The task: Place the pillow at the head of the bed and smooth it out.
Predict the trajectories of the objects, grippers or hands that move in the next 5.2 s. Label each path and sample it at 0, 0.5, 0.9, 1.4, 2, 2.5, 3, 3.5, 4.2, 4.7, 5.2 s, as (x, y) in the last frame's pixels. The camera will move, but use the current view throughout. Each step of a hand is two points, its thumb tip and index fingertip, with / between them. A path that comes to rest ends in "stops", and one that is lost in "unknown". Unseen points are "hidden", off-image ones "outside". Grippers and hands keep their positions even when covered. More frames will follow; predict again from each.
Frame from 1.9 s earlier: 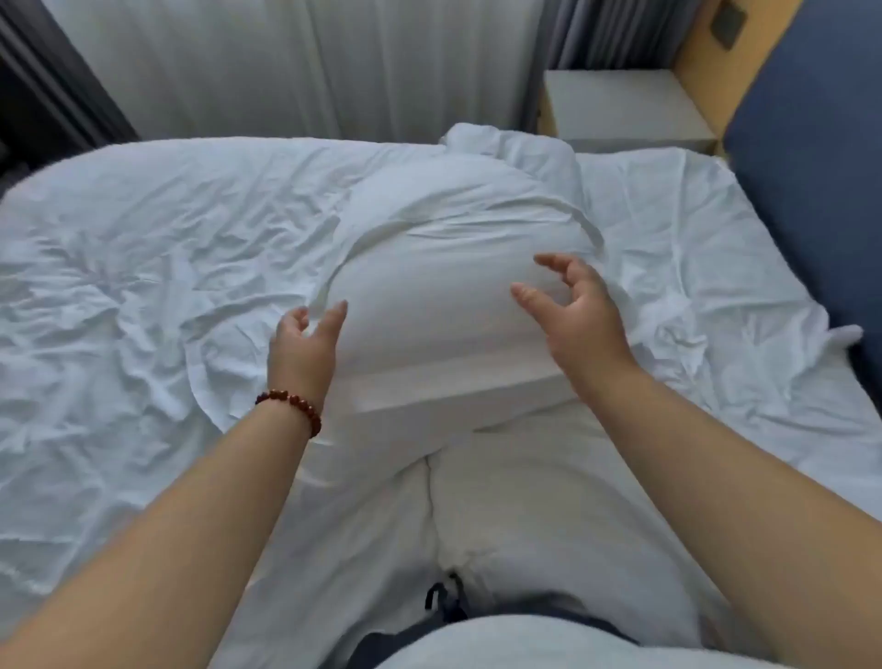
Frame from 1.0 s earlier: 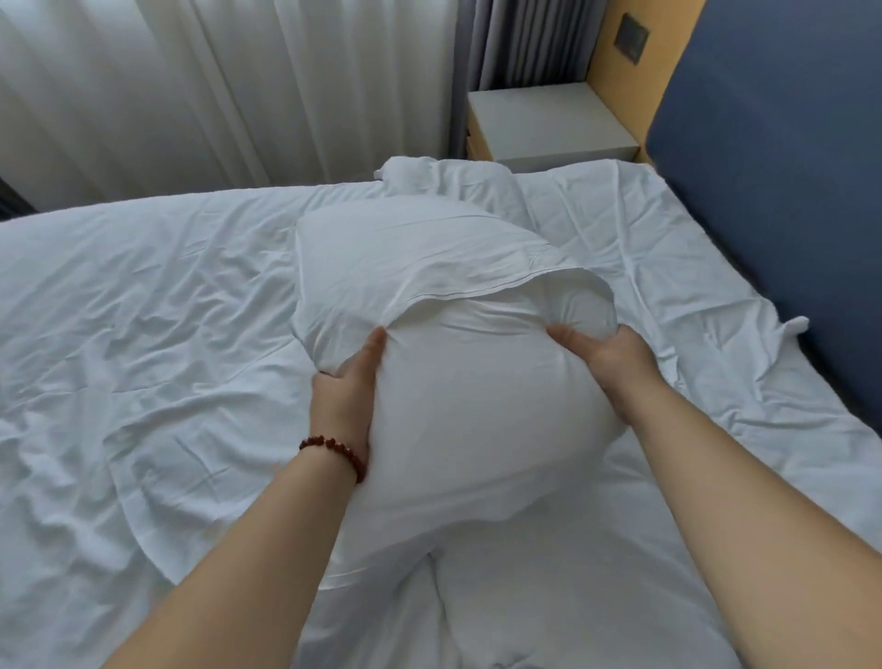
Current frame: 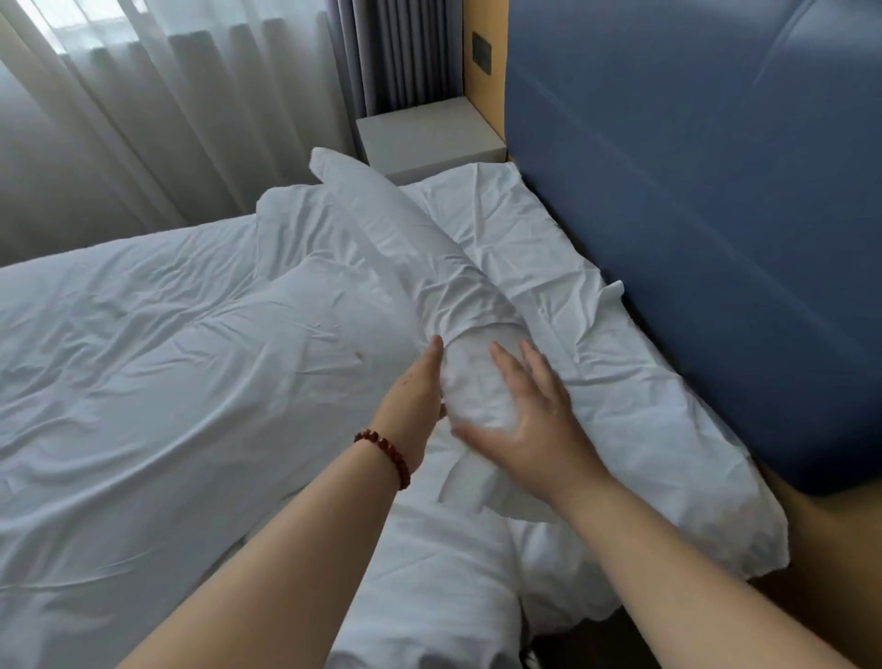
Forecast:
smooth white pillow: (448, 310) (514, 291) (570, 269) (575, 287) (575, 301) (574, 214) (514, 142) (496, 163) (504, 146) (499, 127) (470, 118)
left hand: (443, 334)/(464, 359) (568, 268)/(566, 225) (617, 242)/(618, 238) (535, 346)/(504, 362) (534, 330)/(515, 356) (511, 226)/(478, 265) (519, 184)/(539, 219) (515, 83)/(499, 85) (540, 75)/(524, 85) (513, 42)/(496, 47) (490, 33)/(479, 24)
right hand: (453, 425)/(490, 338) (584, 337)/(601, 281) (633, 284)/(638, 248) (650, 283)/(657, 251) (630, 325)/(671, 285) (627, 168)/(637, 127) (538, 52)/(522, 14) (529, 93)/(520, 64) (531, 83)/(538, 59) (549, 109)/(569, 108) (518, 62)/(539, 67)

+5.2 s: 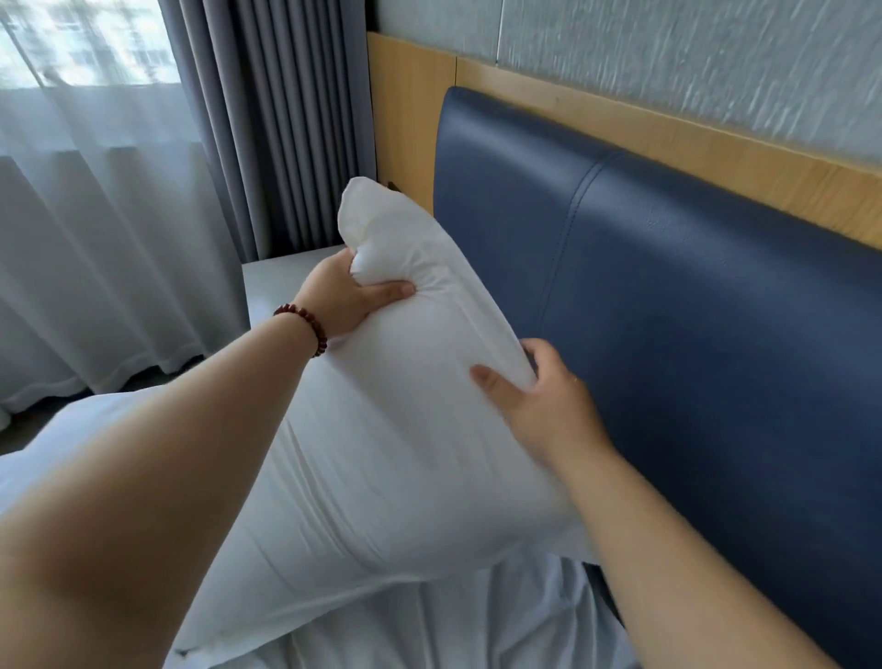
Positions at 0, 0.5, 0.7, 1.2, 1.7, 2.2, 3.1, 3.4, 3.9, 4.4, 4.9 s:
smooth white pillow: (386, 441) (422, 352) (437, 347) (443, 379) (446, 373) (433, 404) (393, 434) (401, 438) (396, 451) (399, 459) (410, 460)
left hand: (415, 287)/(395, 263) (423, 134)/(390, 141) (435, 139)/(406, 150) (442, 363)/(422, 348) (355, 466)/(299, 480) (349, 473)/(328, 483) (280, 546)/(221, 551) (279, 578)/(234, 636) (229, 569)/(213, 582) (355, 568)/(318, 522) (438, 543)/(406, 497)
right hand: (472, 371)/(505, 356) (550, 247)/(594, 274) (574, 231)/(617, 257) (487, 362)/(494, 299) (426, 461)/(423, 408) (374, 509)/(402, 433) (365, 515)/(386, 468) (407, 539)/(440, 546) (341, 578)/(343, 586) (442, 516)/(467, 513) (528, 502)/(532, 530)

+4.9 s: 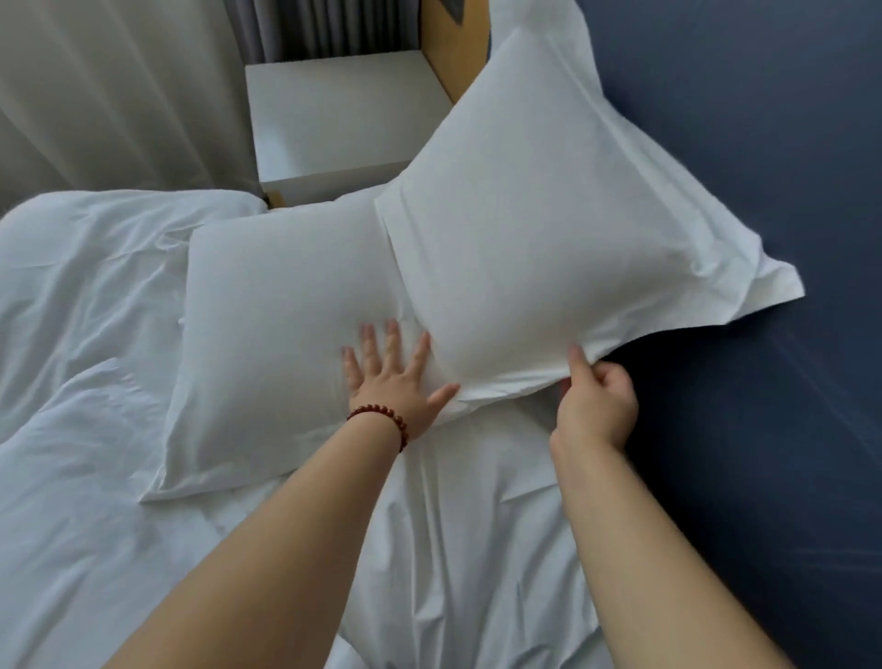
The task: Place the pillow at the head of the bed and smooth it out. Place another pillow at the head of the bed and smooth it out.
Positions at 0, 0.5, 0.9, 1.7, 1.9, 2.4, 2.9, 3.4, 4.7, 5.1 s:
smooth white pillow: (434, 283) (428, 286) (429, 285) (405, 272) (414, 273) (441, 294) (443, 298) (438, 291) (423, 278) (423, 278)
left hand: (457, 380)/(424, 330) (556, 223)/(518, 188) (551, 231)/(517, 200) (524, 135)/(496, 104) (535, 151)/(504, 120) (405, 211)/(386, 185) (355, 243)/(324, 211) (353, 262)/(336, 230) outside outside
right hand: (576, 346)/(577, 377) (654, 258)/(670, 264) (682, 271)/(687, 316) (622, 133)/(623, 128) (644, 131)/(632, 118) (425, 214)/(419, 188) (380, 242)/(378, 206) (353, 261)/(365, 234) outside outside

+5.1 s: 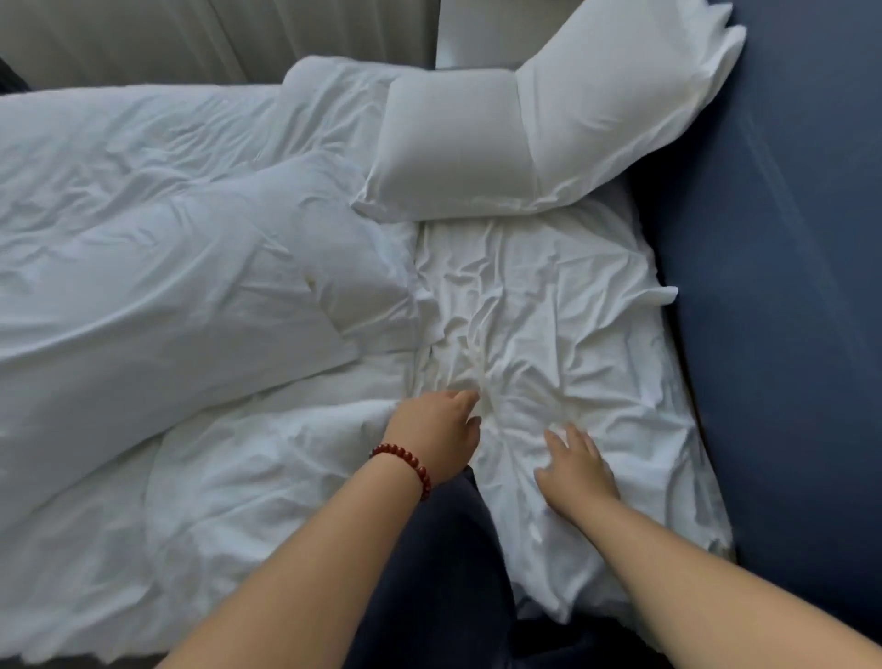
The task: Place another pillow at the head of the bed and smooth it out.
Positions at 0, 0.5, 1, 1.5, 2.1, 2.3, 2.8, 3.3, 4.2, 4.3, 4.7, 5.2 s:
wrinkled white pillow: (165, 310) (165, 310) (165, 310) (165, 310) (165, 310) (165, 310) (165, 310) (180, 319) (213, 366) (215, 366) (196, 432) (220, 435)
white duvet: (138, 152) (138, 152) (138, 152) (27, 561) (23, 239) stops
left hand: (476, 408)/(475, 389) (347, 567)/(340, 501) (164, 653)/(179, 572) (190, 591)/(204, 571) (2, 668)/(14, 666) outside outside outside/(2, 402) (3, 304)/(67, 316) (17, 294)/(76, 311) outside/(33, 361) (57, 272)/(120, 286)
right hand: (540, 463)/(549, 426) (474, 516)/(504, 485) (273, 531)/(325, 482) (262, 639)/(325, 544) outside/(143, 626) (47, 653)/(115, 595) outside/(65, 433) outside/(60, 421) (11, 443)/(122, 452) (28, 423)/(138, 439) (70, 469)/(145, 482) (145, 361)/(220, 381)

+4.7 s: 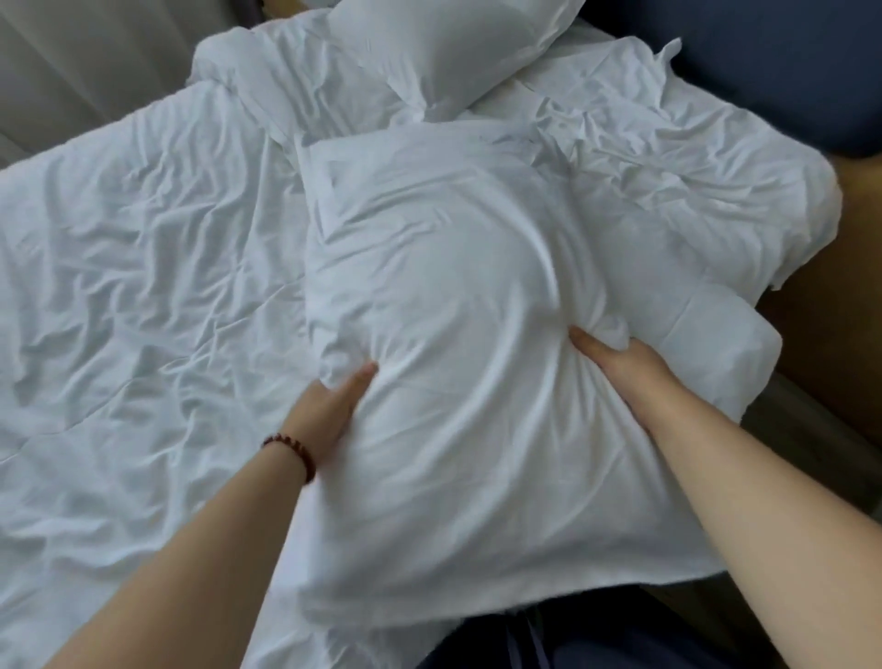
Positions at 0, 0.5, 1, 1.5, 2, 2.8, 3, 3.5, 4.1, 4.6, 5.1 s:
wrinkled white pillow: (475, 366) (473, 367) (470, 355) (514, 292) (635, 202) (721, 0) (685, 2) (654, 71) (737, 44) (780, 69) (786, 75)
left hand: (370, 364)/(358, 366) (356, 236)/(347, 266) (356, 241)/(354, 257) (391, 146)/(381, 160) outside outside outside outside outside outside outside/(750, 56)
right hand: (570, 329)/(582, 333) (534, 221)/(532, 250) (544, 234)/(558, 237) (678, 173)/(682, 172) outside outside outside outside outside outside outside

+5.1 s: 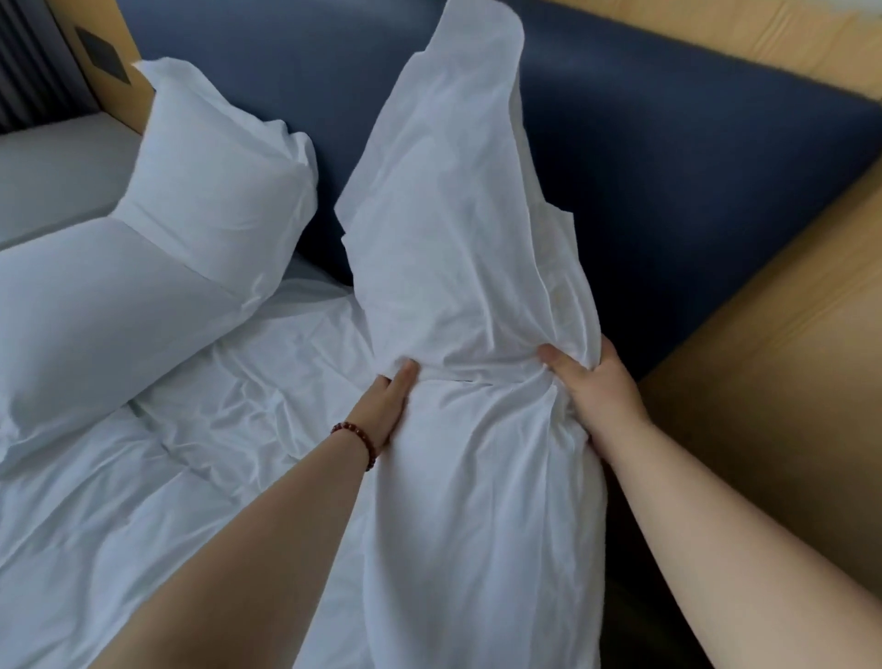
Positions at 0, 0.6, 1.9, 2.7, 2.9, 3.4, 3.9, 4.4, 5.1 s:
wrinkled white pillow: (475, 372) (495, 375) (460, 340) (396, 313) (416, 328) (428, 366) (414, 375) (413, 382) (371, 380)
left hand: (416, 354)/(415, 379) (416, 336)/(432, 358) (331, 293)/(350, 311) (315, 167)/(300, 162) (340, 192)/(329, 201) (406, 322)/(369, 274) (268, 447)/(247, 447) (225, 464)/(218, 487) (182, 438)/(148, 425)
right hand: (539, 346)/(564, 331) (556, 333)/(606, 312) (541, 322)/(577, 302) (495, 325)/(517, 315) (499, 349)/(519, 344) (444, 382)/(491, 347) (446, 474)/(499, 468) (433, 544)/(458, 564) (351, 513)/(392, 542)

